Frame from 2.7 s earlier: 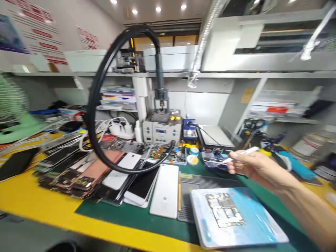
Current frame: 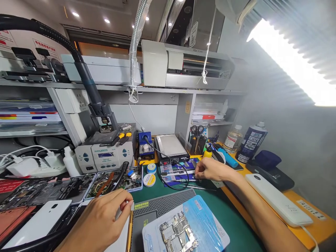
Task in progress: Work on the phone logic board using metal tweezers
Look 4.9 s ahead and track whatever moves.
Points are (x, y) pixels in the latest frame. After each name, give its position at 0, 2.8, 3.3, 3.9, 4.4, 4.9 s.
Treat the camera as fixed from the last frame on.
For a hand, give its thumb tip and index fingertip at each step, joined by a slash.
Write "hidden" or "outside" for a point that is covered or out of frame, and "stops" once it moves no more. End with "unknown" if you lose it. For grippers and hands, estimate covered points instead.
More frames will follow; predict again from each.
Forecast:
metal tweezers: (196, 187) hidden hidden (162, 200) (159, 196) (160, 196)
left hand: (130, 201)/(131, 207) (126, 202)/(127, 213) (125, 201)/(126, 213) (133, 206)/(139, 204) (132, 201)/(137, 203) (131, 200)/(139, 200)

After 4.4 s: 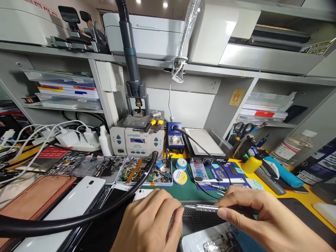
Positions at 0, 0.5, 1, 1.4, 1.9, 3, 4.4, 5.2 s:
right hand: (217, 207)/(217, 214) (220, 208)/(218, 213) (220, 206)/(218, 214) (219, 206)/(218, 217) (219, 206)/(220, 218) (221, 208)/(221, 220) (221, 206)/(219, 216) (223, 208)/(221, 216)

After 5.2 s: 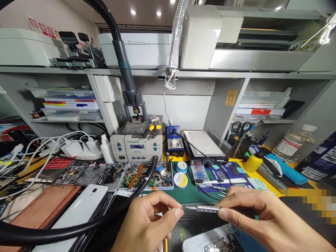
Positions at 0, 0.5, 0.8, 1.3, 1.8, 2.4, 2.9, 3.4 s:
metal tweezers: (206, 209) (206, 207) (206, 204) (203, 202) (203, 204) (202, 204) stops
left hand: (185, 209)/(180, 215) (182, 206)/(180, 213) (183, 203)/(180, 208) (179, 202)/(181, 210) (177, 202)/(179, 213) (176, 200)/(177, 210) (177, 197)/(179, 204) (175, 194)/(179, 211)
right hand: (220, 209)/(220, 218) (219, 208)/(220, 219) (219, 210)/(218, 217) (231, 204)/(216, 202) (239, 210)/(216, 203) unknown

